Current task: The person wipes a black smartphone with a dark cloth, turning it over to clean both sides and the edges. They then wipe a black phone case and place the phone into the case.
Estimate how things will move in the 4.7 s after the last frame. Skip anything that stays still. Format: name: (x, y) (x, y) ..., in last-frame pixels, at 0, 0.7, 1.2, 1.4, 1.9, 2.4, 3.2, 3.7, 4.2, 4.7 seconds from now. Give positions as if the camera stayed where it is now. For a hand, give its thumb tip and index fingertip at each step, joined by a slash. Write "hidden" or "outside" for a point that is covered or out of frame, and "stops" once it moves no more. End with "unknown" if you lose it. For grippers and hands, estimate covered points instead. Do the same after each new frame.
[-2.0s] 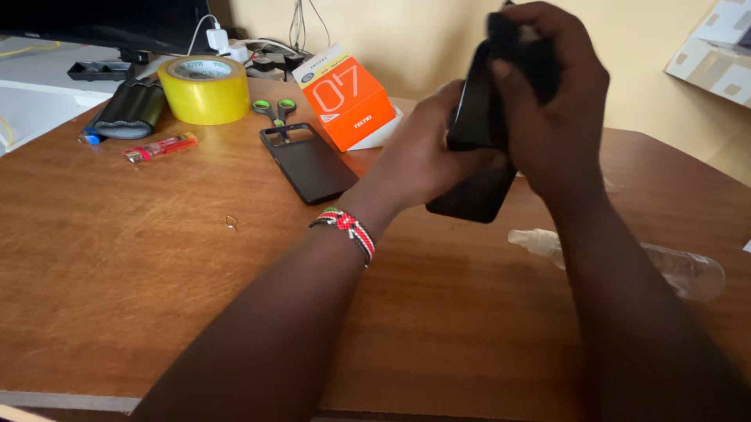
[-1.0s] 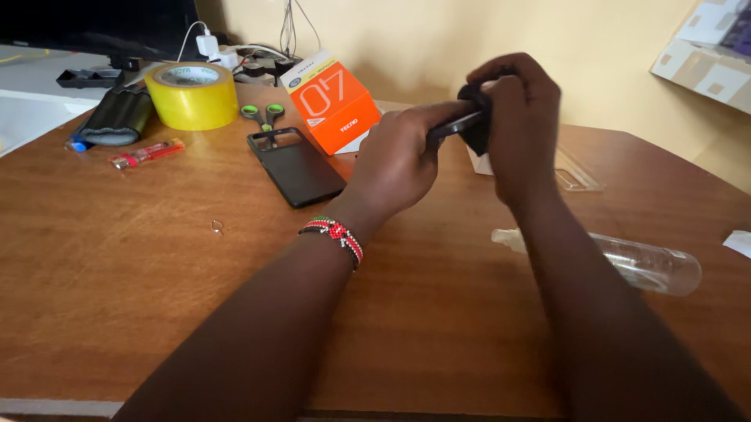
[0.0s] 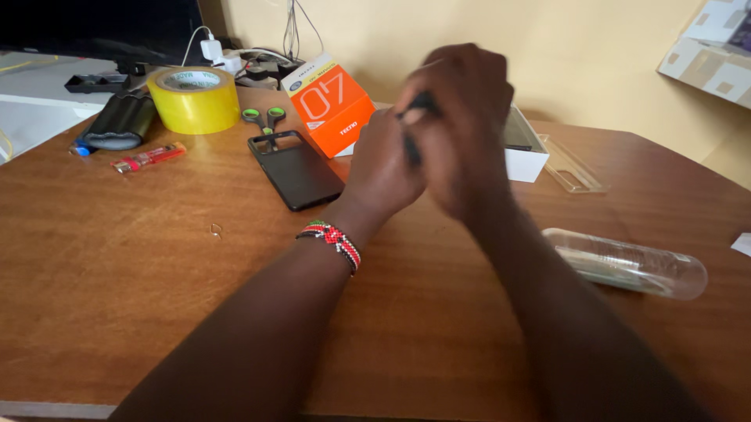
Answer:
black smartphone: (402, 117) (416, 114) (456, 125) (422, 121) (434, 126) (380, 109) (417, 116) (427, 114) (406, 113) (408, 120)
dark cleaning cloth: (415, 124) (424, 131) (490, 112) (434, 128) (469, 129) (420, 134) (398, 129) (401, 117) (446, 141) (451, 104)
left hand: (430, 135)/(421, 91) (438, 146)/(429, 127) (443, 133)/(468, 106) (429, 142)/(437, 132) (422, 139)/(443, 120) (364, 89)/(391, 80) (363, 91)/(383, 96) (351, 82)/(395, 89) (354, 83)/(398, 80) (356, 90)/(394, 94)
right hand: (416, 126)/(416, 112) (437, 114)/(434, 109) (502, 95)/(493, 95) (458, 105)/(455, 102) (473, 90)/(465, 100) (398, 123)/(412, 99) (414, 142)/(412, 94) (415, 144)/(409, 87) (451, 128)/(464, 94) (421, 149)/(429, 141)

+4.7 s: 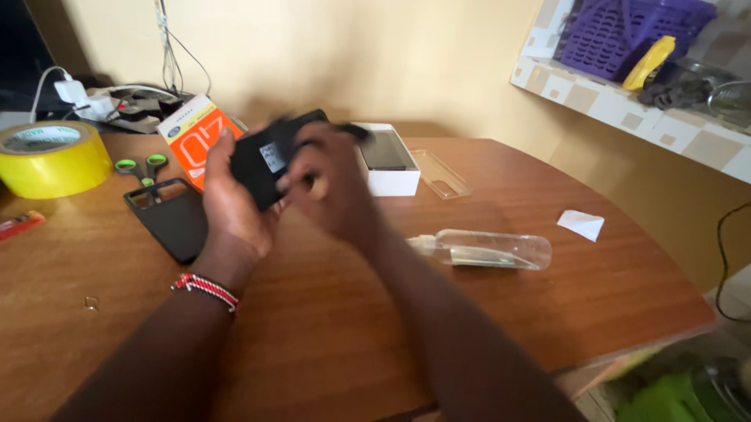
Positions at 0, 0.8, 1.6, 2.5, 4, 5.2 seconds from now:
black smartphone: (279, 156) (285, 143) (282, 140) (295, 144) (275, 138) (209, 119)
dark cleaning cloth: (307, 143) (327, 110) (246, 152) (340, 132) (311, 117) (246, 185)
left hand: (220, 135)/(261, 133) (219, 140)/(265, 128) (207, 138)/(246, 119) (229, 127)/(270, 132) (271, 116)/(211, 125) (168, 107)/(223, 105)
right hand: (289, 185)/(292, 178) (312, 127)/(320, 110) (272, 192)/(253, 158) (301, 119)/(315, 117) (319, 144)/(305, 101) (281, 204)/(227, 185)

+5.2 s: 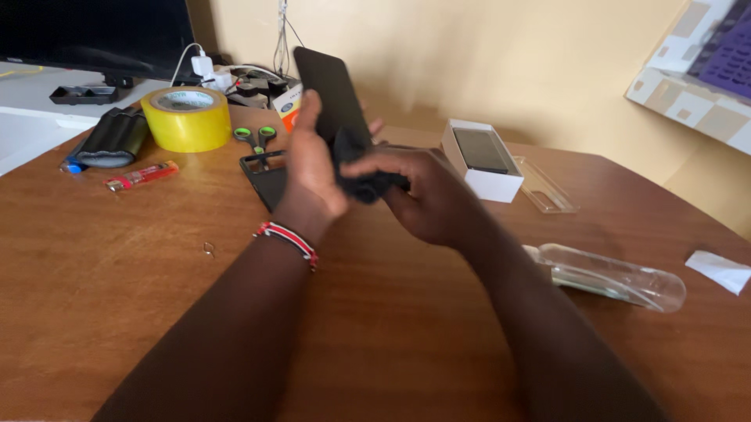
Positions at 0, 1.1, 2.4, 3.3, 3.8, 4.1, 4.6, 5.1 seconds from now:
black smartphone: (334, 108) (387, 134) (399, 121) (427, 155) (422, 155) (402, 134) (397, 133) (407, 120)
dark cleaning cloth: (364, 172) (421, 111) (386, 154) (471, 103) (471, 106) (442, 119) (405, 147) (412, 143)
left hand: (305, 94)/(348, 96) (363, 109)/(410, 124) (373, 105)/(417, 109) (421, 134)/(437, 129) (426, 146)/(423, 118) (421, 131)/(426, 87) (405, 154)/(427, 114) (416, 158)/(436, 113)
right hand: (391, 195)/(348, 170) (442, 162)/(428, 108) (402, 173)/(400, 132) (458, 108)/(462, 81) (457, 116)/(478, 78) (445, 142)/(445, 84) (426, 160)/(413, 111) (426, 150)/(417, 105)

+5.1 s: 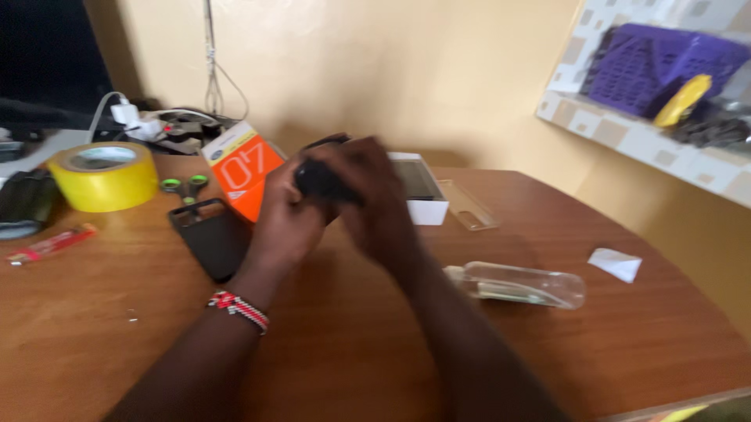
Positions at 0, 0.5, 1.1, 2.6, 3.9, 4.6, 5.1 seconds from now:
black smartphone: (323, 158) (319, 160) (314, 154) (355, 218) (339, 203) (322, 189) (304, 189)
dark cleaning cloth: (325, 182) (326, 187) (315, 187) (383, 166) (356, 158) (336, 152) (325, 178)
left hand: (337, 192)/(348, 150) (335, 190)/(344, 155) (316, 195)/(334, 144) (352, 225)/(358, 196) (304, 156)/(324, 156) (270, 150)/(333, 146) (229, 147)/(307, 151)
right hand: (340, 187)/(324, 147) (349, 191)/(325, 152) (328, 197)/(314, 156) (379, 172)/(372, 147) (342, 172)/(354, 121) (327, 173)/(348, 135) (309, 199)/(311, 154)

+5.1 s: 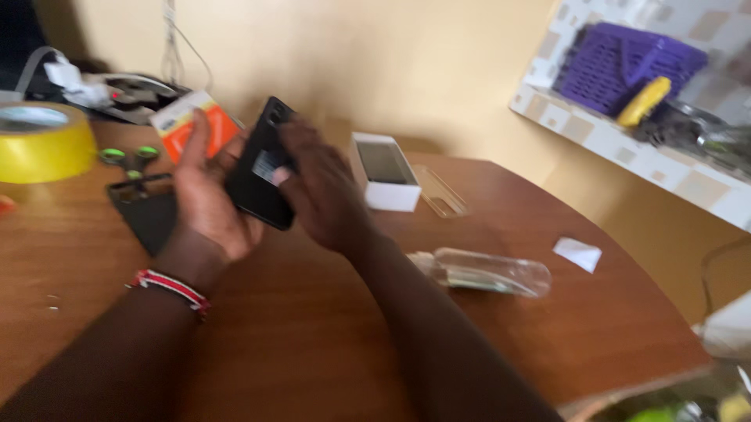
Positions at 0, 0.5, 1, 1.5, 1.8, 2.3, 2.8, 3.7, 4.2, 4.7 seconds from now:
black smartphone: (265, 164) (295, 171) (274, 161) (278, 148) (272, 156) (289, 163) (306, 167) (320, 177) (303, 173) (312, 176)
dark cleaning cloth: (287, 152) (346, 161) (295, 161) (282, 170) (277, 176) (289, 137) (351, 149) (354, 151) (349, 165) (357, 170)
left hand: (179, 112)/(270, 124) (270, 152)/(294, 141) (273, 137)/(305, 157) (263, 139)/(292, 138) (240, 132)/(277, 138) (255, 138)/(281, 139) (270, 142)/(304, 146) (321, 154)/(328, 172) (303, 146)/(309, 160) (313, 153)/(320, 172)
right hand: (269, 175)/(273, 126) (351, 151)/(341, 153) (288, 152)/(281, 138) (296, 157)/(298, 124) (273, 186)/(262, 155) (291, 157)/(288, 119) (359, 135)/(360, 121) (345, 121)/(345, 112) (326, 132)/(328, 127) (338, 125)/(340, 119)

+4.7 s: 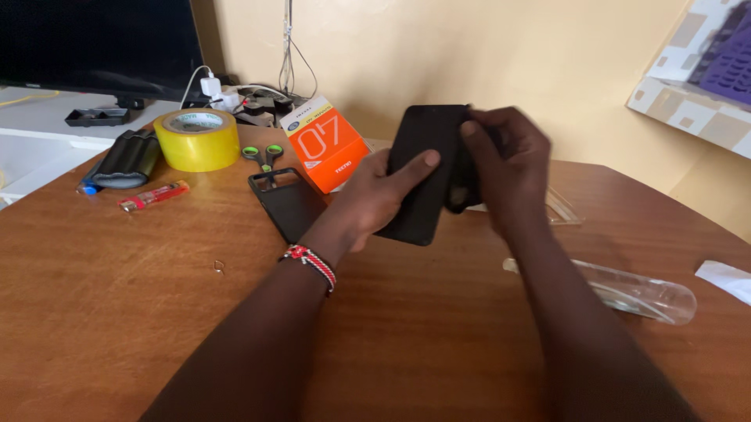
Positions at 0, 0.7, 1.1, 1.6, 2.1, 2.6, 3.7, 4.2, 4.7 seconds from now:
black smartphone: (422, 175) (377, 136) (408, 170) (419, 183) (411, 190) (408, 174) (385, 171) (387, 164) (387, 175)
dark cleaning cloth: (469, 170) (383, 167) (429, 108) (471, 141) (416, 101) (430, 146) (421, 133) (412, 141) hidden
left hand: (429, 153)/(427, 172) (351, 124)/(400, 138) (408, 126)/(415, 138) (428, 145)/(418, 122) (395, 124)/(430, 123) (372, 124)/(412, 134) (350, 123)/(393, 129) (358, 127)/(398, 132) (363, 132)/(394, 131)
right hand: (455, 127)/(456, 120) (379, 184)/(371, 140) (426, 121)/(433, 70) (452, 123)/(451, 105) (420, 140)/(407, 101) (408, 143)/(408, 119) (407, 170)/(397, 136) (413, 179)/(394, 130) (416, 178)/(393, 130)

